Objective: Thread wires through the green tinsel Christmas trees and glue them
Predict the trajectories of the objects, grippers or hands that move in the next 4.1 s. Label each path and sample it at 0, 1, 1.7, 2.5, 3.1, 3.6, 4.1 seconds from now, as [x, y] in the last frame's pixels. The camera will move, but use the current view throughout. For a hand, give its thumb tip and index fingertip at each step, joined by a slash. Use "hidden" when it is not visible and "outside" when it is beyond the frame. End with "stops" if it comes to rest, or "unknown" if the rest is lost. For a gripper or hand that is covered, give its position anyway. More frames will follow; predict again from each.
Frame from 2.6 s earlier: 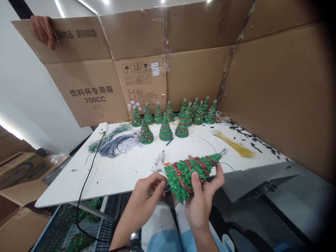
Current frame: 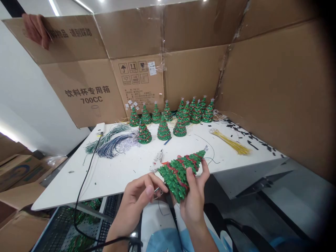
green tinsel Christmas tree with red garland and silver star: [180, 172] [184, 172] [185, 172] [188, 172] [187, 171] [185, 172] [181, 173]
thin white wire: [157, 190] [154, 190] [151, 177] [157, 187] [158, 189] [163, 185] hidden
left hand: [152, 182]/[151, 200] [161, 184]/[154, 187] [151, 171]/[149, 175] [151, 178]/[148, 182] [144, 175]/[144, 184] [163, 182]/[162, 189] [160, 184]/[158, 192]
right hand: [191, 164]/[202, 159] [194, 164]/[204, 158] [196, 164]/[206, 158] [200, 162]/[210, 160] [198, 164]/[209, 158] [194, 163]/[207, 157] [188, 167]/[210, 159]

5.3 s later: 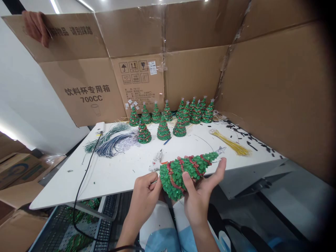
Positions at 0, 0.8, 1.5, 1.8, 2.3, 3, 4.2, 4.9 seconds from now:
green tinsel Christmas tree with red garland and silver star: [184, 172] [177, 173] [178, 177] [180, 177] [180, 177] [180, 176] [173, 178] [172, 181]
thin white wire: hidden hidden [150, 187] [151, 187] [151, 188] [152, 190] [154, 205] [167, 219]
left hand: [159, 177]/[148, 188] [157, 185]/[164, 186] [160, 181]/[157, 189] [159, 180]/[165, 174] [160, 180]/[165, 168] [159, 183]/[166, 170] [156, 183]/[156, 190] [160, 183]/[157, 189]
right hand: [184, 168]/[222, 159] [177, 171]/[212, 162] [180, 174]/[216, 165] [180, 175]/[220, 165] [180, 173]/[215, 167] [178, 174]/[212, 168] [191, 176]/[188, 159] [201, 173]/[181, 163]

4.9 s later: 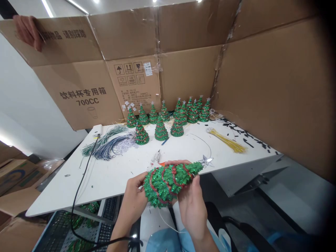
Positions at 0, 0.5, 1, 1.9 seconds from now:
green tinsel Christmas tree with red garland and silver star: [168, 181] [169, 182] [170, 183] [183, 173]
thin white wire: [164, 220] [164, 221] [163, 222] [148, 176]
left hand: [157, 184]/[154, 190] [157, 186]/[159, 185] [157, 185]/[157, 188] [140, 179]/[145, 193]
right hand: [195, 172]/[176, 163] [196, 175]/[180, 160] [197, 175]/[183, 161] [212, 164]/[193, 156]

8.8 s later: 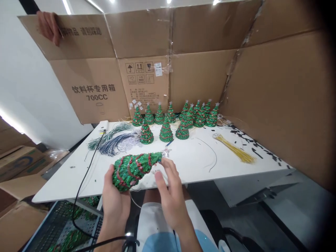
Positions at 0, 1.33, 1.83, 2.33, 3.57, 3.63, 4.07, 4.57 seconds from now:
green tinsel Christmas tree with red garland and silver star: [133, 169] [103, 170] [105, 170] hidden [107, 170] stops
white hot glue gun: [159, 169] [157, 180] [156, 180] [152, 184] [154, 188] stops
thin white wire: [134, 202] [118, 193] [119, 191] hidden hidden hidden hidden hidden
left hand: [114, 164]/[122, 157] [78, 171]/[85, 170] [79, 172]/[86, 171] unknown
right hand: [158, 172]/[156, 160] [159, 188]/[151, 184] [154, 187]/[149, 185] [150, 189]/[144, 183] [151, 195]/[146, 193] [151, 195]/[146, 195] [150, 195]/[145, 189] [152, 198]/[145, 191]

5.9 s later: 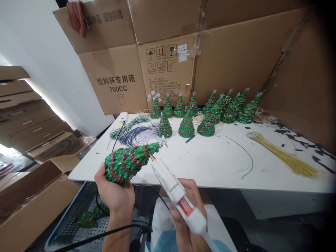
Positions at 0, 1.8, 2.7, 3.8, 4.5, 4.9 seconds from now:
green tinsel Christmas tree with red garland and silver star: [128, 162] [125, 163] [122, 162] [137, 164] [154, 171] [164, 168]
white hot glue gun: [177, 195] [187, 185] [183, 182] [191, 167] [194, 156] [194, 156]
thin white wire: hidden hidden [139, 186] [149, 192] [152, 194] [155, 196]
left hand: [103, 162]/[113, 159] [96, 165]/[104, 160] [99, 161]/[106, 157] [113, 161]/[121, 156] [126, 165]/[133, 168] [139, 173]/[151, 172]
right hand: [175, 207]/[165, 191] [186, 195]/[176, 184] [178, 190]/[172, 188] [190, 170]/[191, 166] [188, 182]/[184, 180] [189, 185]/[194, 165]

